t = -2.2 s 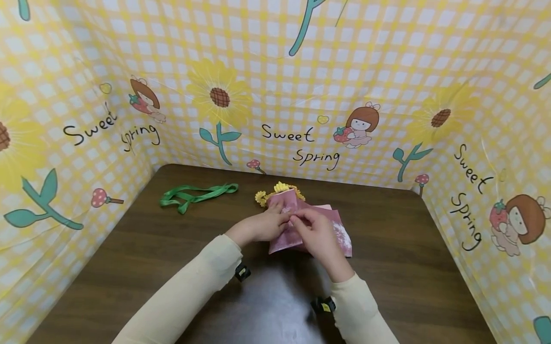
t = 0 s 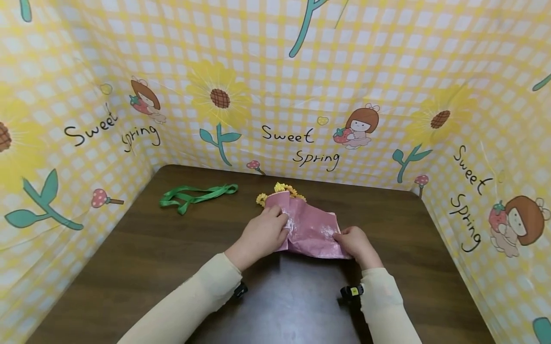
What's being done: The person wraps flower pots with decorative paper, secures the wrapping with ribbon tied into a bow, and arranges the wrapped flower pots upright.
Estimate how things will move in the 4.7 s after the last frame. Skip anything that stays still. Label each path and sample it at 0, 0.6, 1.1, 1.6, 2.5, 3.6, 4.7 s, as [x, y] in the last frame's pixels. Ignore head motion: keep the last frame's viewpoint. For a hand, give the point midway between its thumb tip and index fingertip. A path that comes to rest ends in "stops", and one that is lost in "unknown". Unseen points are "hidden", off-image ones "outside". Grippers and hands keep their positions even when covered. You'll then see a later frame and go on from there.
left hand: [277, 225] [288, 227] [292, 228] [292, 230] [293, 233] [296, 237] [292, 227]

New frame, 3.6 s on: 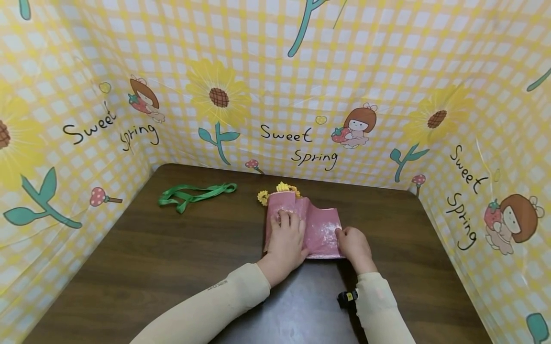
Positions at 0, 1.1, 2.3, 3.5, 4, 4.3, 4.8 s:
pink wrapping paper: [307, 228] [306, 228] [306, 224] [304, 223] [300, 224] [297, 223] [294, 223]
left hand: [294, 235] [291, 225] [291, 220] [295, 227] [280, 223] stops
right hand: [329, 233] [329, 234] [328, 222] [326, 219] [319, 213] [312, 209] [295, 205]

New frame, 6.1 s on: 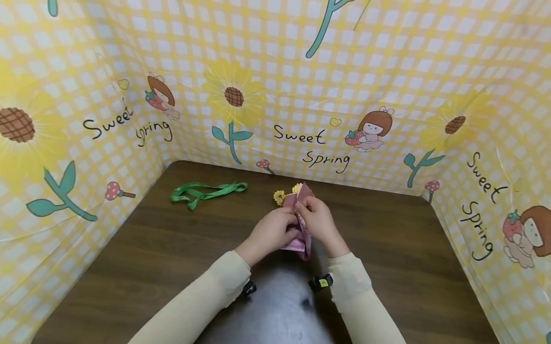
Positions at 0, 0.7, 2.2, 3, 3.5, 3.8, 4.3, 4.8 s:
left hand: [289, 229] [284, 223] [274, 212] [273, 217] [277, 218] [277, 217] [280, 221] [279, 225]
right hand: [291, 208] [285, 209] [277, 215] [273, 226] [273, 239] [276, 237] [278, 238] [280, 240]

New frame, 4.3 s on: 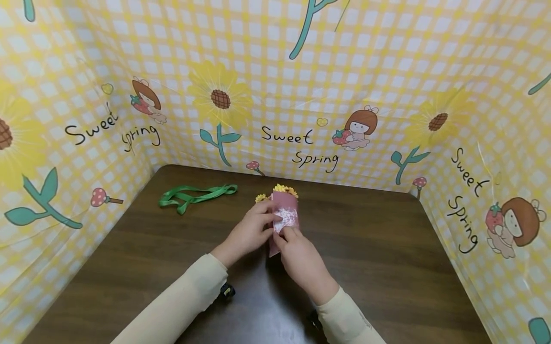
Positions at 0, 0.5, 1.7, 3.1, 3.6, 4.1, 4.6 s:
pot of yellow flowers: [282, 189] [278, 190] [274, 190] [269, 192] stops
left hand: [269, 222] [269, 226] [277, 230] stops
right hand: [268, 239] [269, 241] [281, 241] [304, 249] [284, 245] [272, 248] [301, 250]

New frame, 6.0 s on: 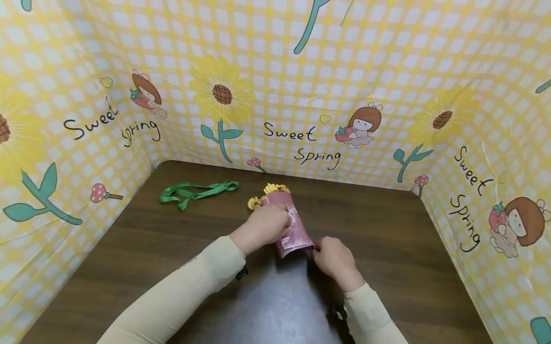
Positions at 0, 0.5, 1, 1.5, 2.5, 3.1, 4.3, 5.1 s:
pink wrapping paper: [292, 225] [292, 225] [291, 223] [288, 220] [289, 236] stops
pot of yellow flowers: [272, 189] [271, 189] [274, 188] [282, 188] [295, 197] stops
green ribbon: [194, 193] [194, 193] [194, 193] [194, 193] [194, 193] [194, 193] [203, 194] [211, 188]
left hand: [277, 230] [278, 229] [277, 230] [280, 229] [276, 235] [272, 238] [195, 194] [253, 157]
right hand: [306, 254] [303, 251] [301, 249] [282, 239] [281, 235] stops

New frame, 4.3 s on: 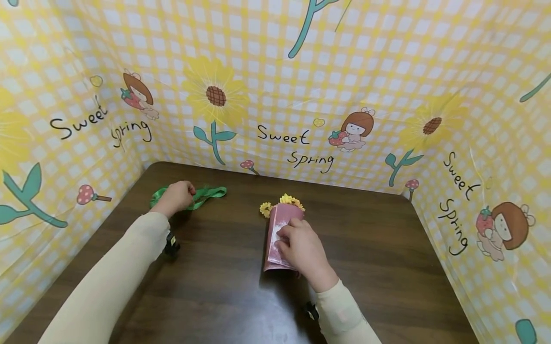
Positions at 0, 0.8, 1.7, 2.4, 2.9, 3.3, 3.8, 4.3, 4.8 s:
pink wrapping paper: [282, 237] [282, 237] [277, 249] [278, 253] [277, 253] [277, 253] [278, 253] [279, 254] [276, 251]
pot of yellow flowers: [287, 201] [287, 200] [275, 210] [273, 211] [273, 211] [272, 211] [273, 210] [275, 210] [280, 210]
green ribbon: [195, 196] [204, 191] [219, 193] [221, 193] [221, 193] [233, 195] [267, 203] stops
left hand: [187, 196] [247, 159] [273, 248] [272, 253] [272, 253] [272, 253] [273, 253] [272, 252] [268, 239]
right hand: [269, 238] [269, 238] [269, 251] [271, 194] [270, 192] [305, 176] [349, 207] [286, 232] [263, 255]

